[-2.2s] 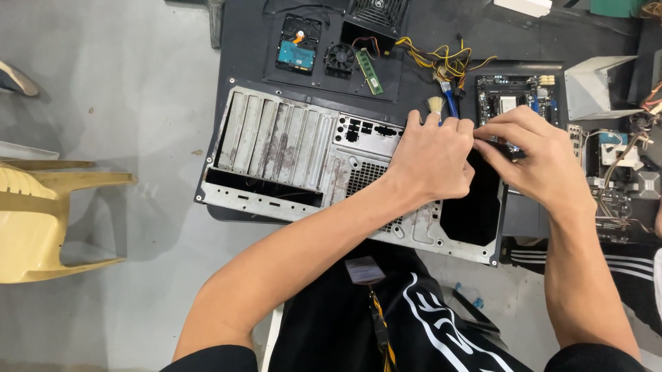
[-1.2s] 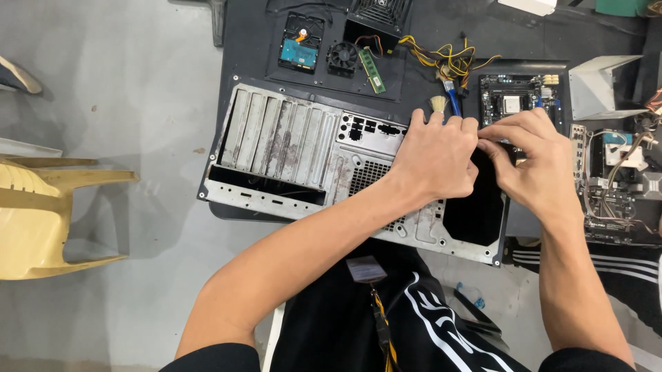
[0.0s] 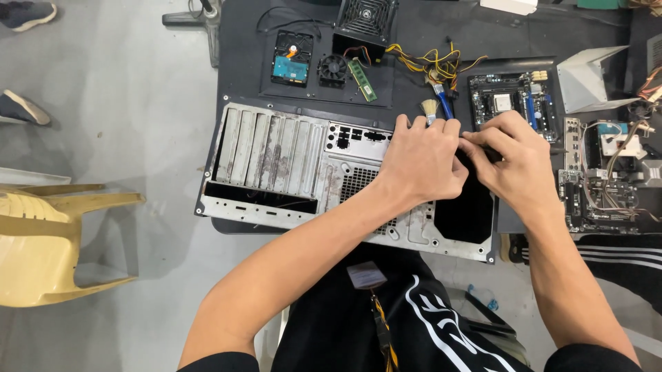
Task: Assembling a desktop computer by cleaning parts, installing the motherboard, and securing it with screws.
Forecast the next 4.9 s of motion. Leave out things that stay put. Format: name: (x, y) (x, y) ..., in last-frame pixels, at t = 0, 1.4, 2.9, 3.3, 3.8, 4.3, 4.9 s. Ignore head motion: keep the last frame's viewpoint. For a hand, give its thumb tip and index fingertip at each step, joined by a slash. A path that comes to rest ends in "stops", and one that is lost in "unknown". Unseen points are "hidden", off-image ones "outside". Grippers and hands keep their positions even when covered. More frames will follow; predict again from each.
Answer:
screwdriver with black and orange handle: hidden (536, 185) (627, 115) (622, 107) (570, 82) (555, 78) (555, 72)
left hand: (450, 162)/(445, 143) (462, 144)/(462, 138) (463, 141)/(454, 143) (461, 141)/(454, 143) (466, 141)/(451, 139) (479, 150)/(475, 120) (483, 137)/(467, 119)
right hand: (464, 137)/(471, 141) (616, 142)/(621, 113) (600, 116)/(610, 106) (587, 112)/(600, 98) (525, 111)/(559, 92) (497, 114)/(537, 117) (507, 111)/(509, 118)

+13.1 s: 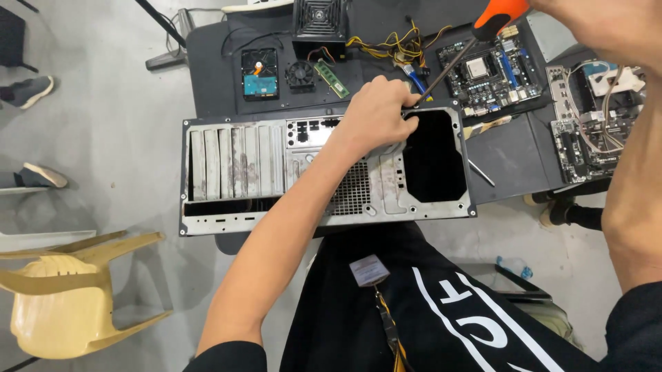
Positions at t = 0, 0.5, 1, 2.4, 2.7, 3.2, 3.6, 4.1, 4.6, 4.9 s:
open metal computer case: (326, 169) (333, 167) (334, 158) (334, 158) (334, 158) (334, 158) (336, 162) stops
screwdriver with black and orange handle: hidden hidden (618, 116) (500, 173) (500, 175) (497, 171) (486, 173) (609, 106) (467, 19) (440, 26)
left hand: (416, 114)/(410, 109) (418, 111)/(418, 100) (402, 94)/(415, 106) (408, 103)/(418, 93) (415, 98)/(421, 86) (415, 96)/(422, 88) (427, 105)/(423, 94) (419, 99)/(391, 110) stops

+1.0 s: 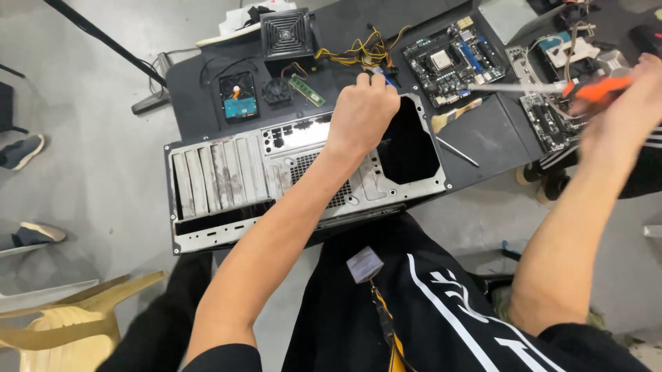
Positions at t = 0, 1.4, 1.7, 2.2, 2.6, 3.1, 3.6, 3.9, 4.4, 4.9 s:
screwdriver with black and orange handle: (574, 90) (481, 161) (481, 163) (477, 159) (466, 163) (554, 83) (407, 26) (386, 35) outside (436, 45)
left hand: (363, 102)/(376, 111) (369, 109)/(376, 99) (374, 104)/(377, 92) (374, 102)/(379, 94) (386, 109)/(382, 99) (379, 105)/(355, 119) stops
right hand: (645, 76)/(612, 74) (499, 176)/(494, 186) (499, 175)/(496, 185) (495, 170)/(489, 181) (466, 169)/(468, 178) (546, 103)/(534, 104) (399, 36)/(397, 34) (387, 36)/(381, 41) (419, 9)/(434, 4) (393, 60)/(405, 59)

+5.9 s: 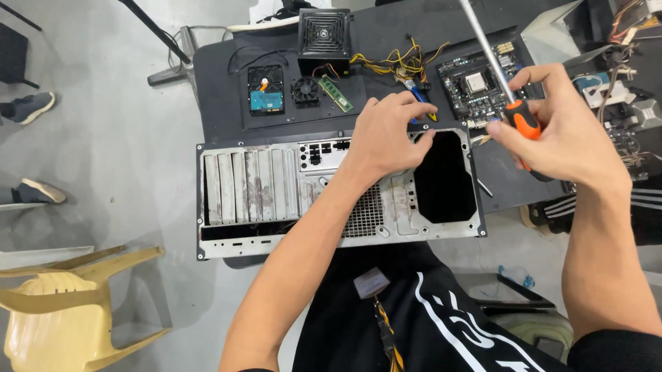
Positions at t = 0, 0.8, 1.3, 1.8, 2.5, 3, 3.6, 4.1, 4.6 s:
screwdriver with black and orange handle: (513, 105) (578, 24) (513, 28) (506, 33) (488, 37) (552, 115) (591, 162) (506, 194) (503, 185)
left hand: (433, 132)/(435, 109) (443, 117)/(459, 99) (430, 120)/(439, 115) (420, 116)/(431, 116) (417, 113)/(431, 110) (408, 118)/(428, 114) (427, 127)/(429, 119) (415, 124)/(406, 126) (328, 145)/(325, 108)
right hand: (494, 128)/(517, 96) outside (528, 2)/outside (520, 16)/outside (489, 19)/outside unknown

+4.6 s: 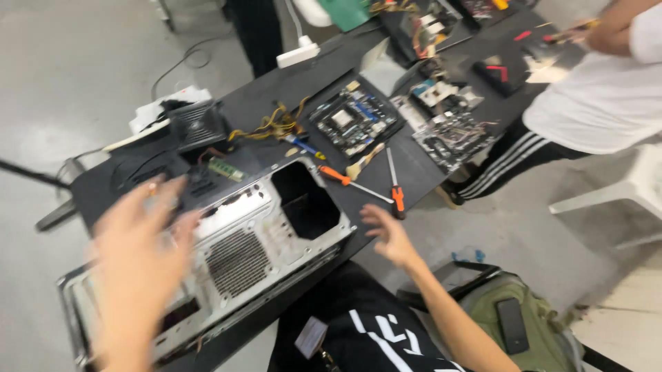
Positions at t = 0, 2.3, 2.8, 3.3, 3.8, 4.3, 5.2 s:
open metal computer case: (212, 263) hidden hidden (85, 285) (246, 216) (248, 205) (255, 212)

